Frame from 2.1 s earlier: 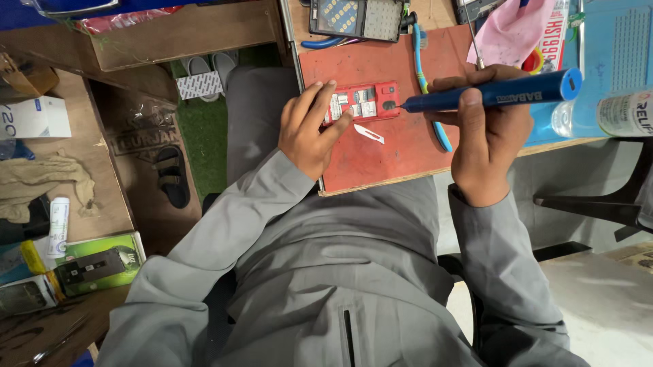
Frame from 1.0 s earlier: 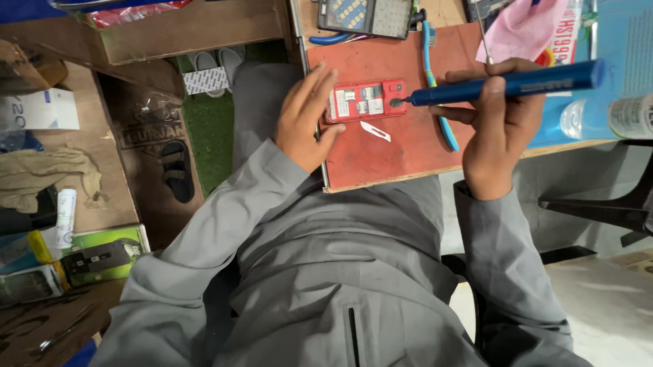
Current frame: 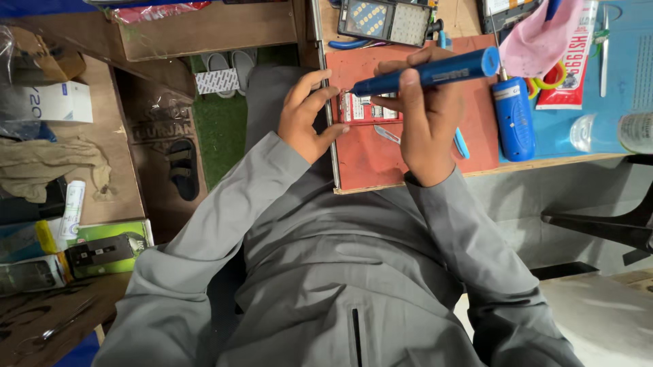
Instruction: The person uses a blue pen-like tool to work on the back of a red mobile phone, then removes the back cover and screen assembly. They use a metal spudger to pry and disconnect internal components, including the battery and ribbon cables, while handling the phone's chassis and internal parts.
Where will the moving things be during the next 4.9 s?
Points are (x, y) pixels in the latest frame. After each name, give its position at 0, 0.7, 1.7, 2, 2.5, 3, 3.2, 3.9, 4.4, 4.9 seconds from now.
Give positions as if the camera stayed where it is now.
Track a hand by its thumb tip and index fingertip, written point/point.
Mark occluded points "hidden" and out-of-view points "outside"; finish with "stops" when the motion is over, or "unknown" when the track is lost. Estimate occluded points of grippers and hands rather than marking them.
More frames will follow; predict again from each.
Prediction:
blue pen-like electric screwdriver: (423, 74) (505, 103) (516, 69) (509, 70) (510, 68) (505, 67) (506, 67) (506, 65) (504, 64) (563, 73)
left hand: (345, 129)/(335, 92) (385, 128)/(382, 120) (377, 143)/(369, 117) (355, 146)/(359, 121) (356, 146)/(360, 121) (355, 146)/(358, 122) (355, 146)/(359, 122) (352, 145)/(369, 121) (355, 136)/(370, 116) (367, 143)/(377, 115)
right hand: (412, 74)/(414, 56) (510, 99)/(498, 90) (502, 62)/(507, 52) (492, 68)/(501, 51) (492, 62)/(501, 48) (487, 62)/(489, 52) (489, 62)/(489, 50) (487, 62)/(488, 50) (485, 59)/(487, 51) (553, 67)/(547, 61)

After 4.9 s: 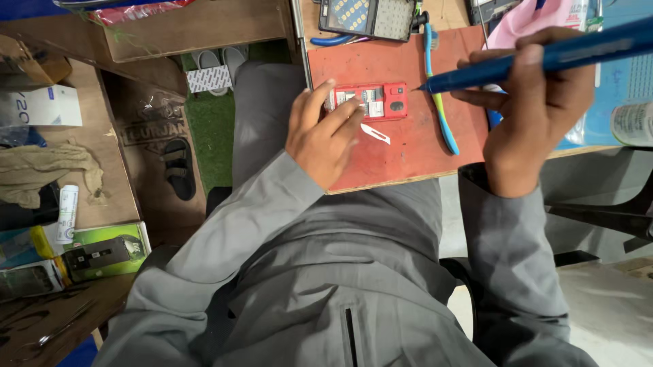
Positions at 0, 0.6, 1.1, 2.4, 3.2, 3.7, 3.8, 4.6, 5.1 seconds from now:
blue pen-like electric screwdriver: (541, 59) (552, 74) (556, 67) (427, 54) (418, 46) (415, 44) (413, 43) (473, 52) (555, 81)
left hand: (352, 139)/(360, 110) (404, 111)/(406, 103) (403, 137)/(404, 132) (347, 136)/(331, 98) (348, 130)/(343, 100) (349, 116)/(349, 104) (346, 114)/(348, 104) (365, 121)/(355, 98) (408, 129)/(401, 128)
right hand: (530, 54)/(525, 48) (561, 70)/(545, 61) (553, 63)/(547, 54) (406, 54)/(412, 46) (394, 48)/(401, 44) (390, 47)/(400, 40) (391, 47)/(401, 40) (459, 50)/(457, 36) (542, 79)/(537, 66)

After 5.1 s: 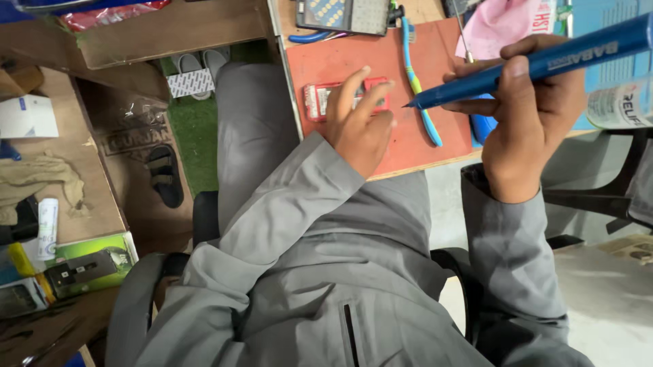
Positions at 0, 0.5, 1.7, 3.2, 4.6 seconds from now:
blue pen-like electric screwdriver: (529, 68) (480, 95) (388, 93) (396, 84) (534, 116)
left hand: (391, 123)/(384, 122) (340, 129)/(338, 115) (313, 133)/(318, 118) (311, 133)/(318, 120) (395, 137)/(392, 134)
right hand: (516, 67)/(511, 54) (464, 92)/(464, 82) (365, 97)/(372, 87) (374, 92)/(379, 75) (527, 108)/(520, 101)

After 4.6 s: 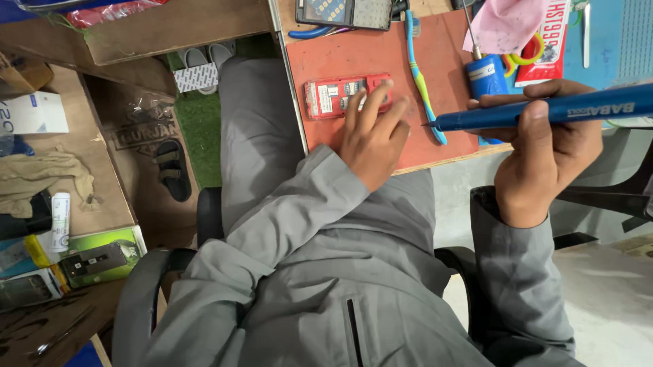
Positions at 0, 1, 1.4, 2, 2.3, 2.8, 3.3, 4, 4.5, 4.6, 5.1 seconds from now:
blue pen-like electric screwdriver: (546, 111) (447, 127) (468, 127) (457, 117) (440, 112) (437, 104) (433, 106) (458, 98) (513, 100) (522, 102) (510, 120)
red mobile phone: (348, 97) (362, 87) (349, 80) (351, 78) (351, 78) (351, 77) (351, 76) (357, 78) stops
left hand: (399, 132)/(396, 129) (354, 135)/(335, 108) (358, 128)/(349, 112) (354, 127)/(350, 112) (354, 128)/(350, 112) (345, 129)/(349, 112) (351, 125)/(350, 110) (358, 135)/(356, 114) (386, 126)/(388, 119) (391, 126)/(393, 119) (360, 110)/(365, 100)
right hand: (539, 104)/(531, 96) (436, 126)/(441, 110) (455, 121)/(460, 111) (442, 113)/(448, 103) (419, 109)/(427, 94) (413, 105)/(421, 87) (409, 116)/(409, 94) (439, 106)/(431, 95) (512, 97)/(507, 76) (519, 101)/(517, 80) (500, 120)/(504, 99)

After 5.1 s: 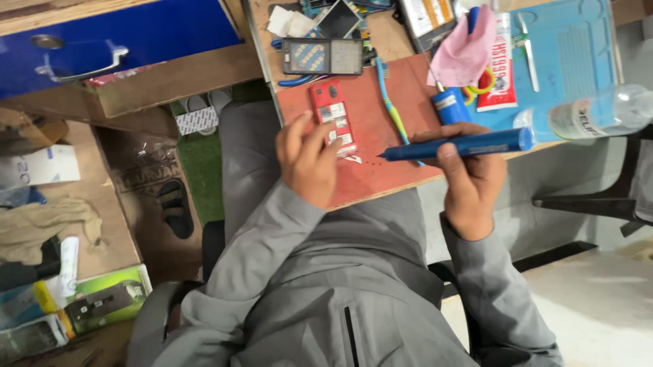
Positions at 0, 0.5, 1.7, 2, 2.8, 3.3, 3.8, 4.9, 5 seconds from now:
blue pen-like electric screwdriver: (455, 147) (400, 154) (396, 160) (390, 160) (379, 151) (378, 150) (383, 147) (477, 131) (457, 135)
red mobile phone: (333, 117) (318, 124) (317, 126) (317, 126) (316, 127) (316, 128) (318, 128) (311, 127) (319, 129)
left hand: (334, 148)/(337, 139) (331, 160)/(329, 150) (332, 160)/(329, 150) (332, 160)/(330, 150) (332, 160)/(331, 151) (332, 158)/(330, 153) (331, 158)/(331, 156) (368, 136)/(376, 127) (341, 140)/(357, 124)
right hand: (446, 148)/(448, 129) (391, 155)/(394, 137) (378, 161)/(379, 145) (371, 163)/(380, 146) (358, 159)/(360, 144) (360, 161)/(356, 144) (368, 156)/(368, 137) (466, 113)/(471, 121) (442, 125)/(457, 126)

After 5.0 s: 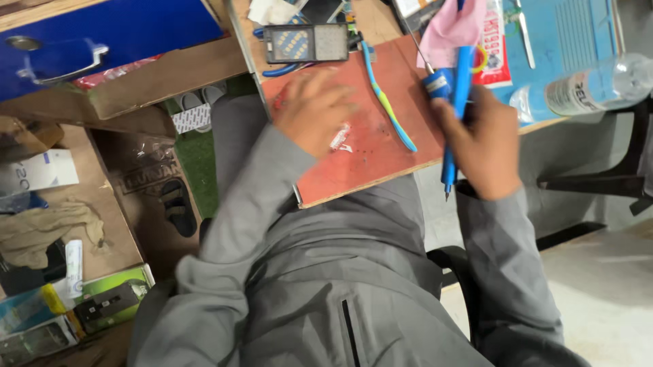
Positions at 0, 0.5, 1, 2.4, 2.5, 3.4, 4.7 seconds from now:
blue pen-like electric screwdriver: (457, 117) (415, 89) stops
red mobile phone: (314, 117) (323, 115) (345, 137) (345, 244) (345, 247) (342, 255) hidden
left hand: (337, 127)/(353, 110) (326, 134)/(337, 107) (354, 156)/(343, 110) (338, 218)/(345, 197) (342, 222)/(346, 201) (340, 227)/(344, 203) (364, 230)/(357, 219)
right hand: (441, 107)/(457, 107) (403, 93)/(422, 71) (361, 147)/(367, 92) (367, 227)/(365, 201) (368, 232)/(365, 203) (360, 229)/(359, 216) (377, 242)/(379, 230)

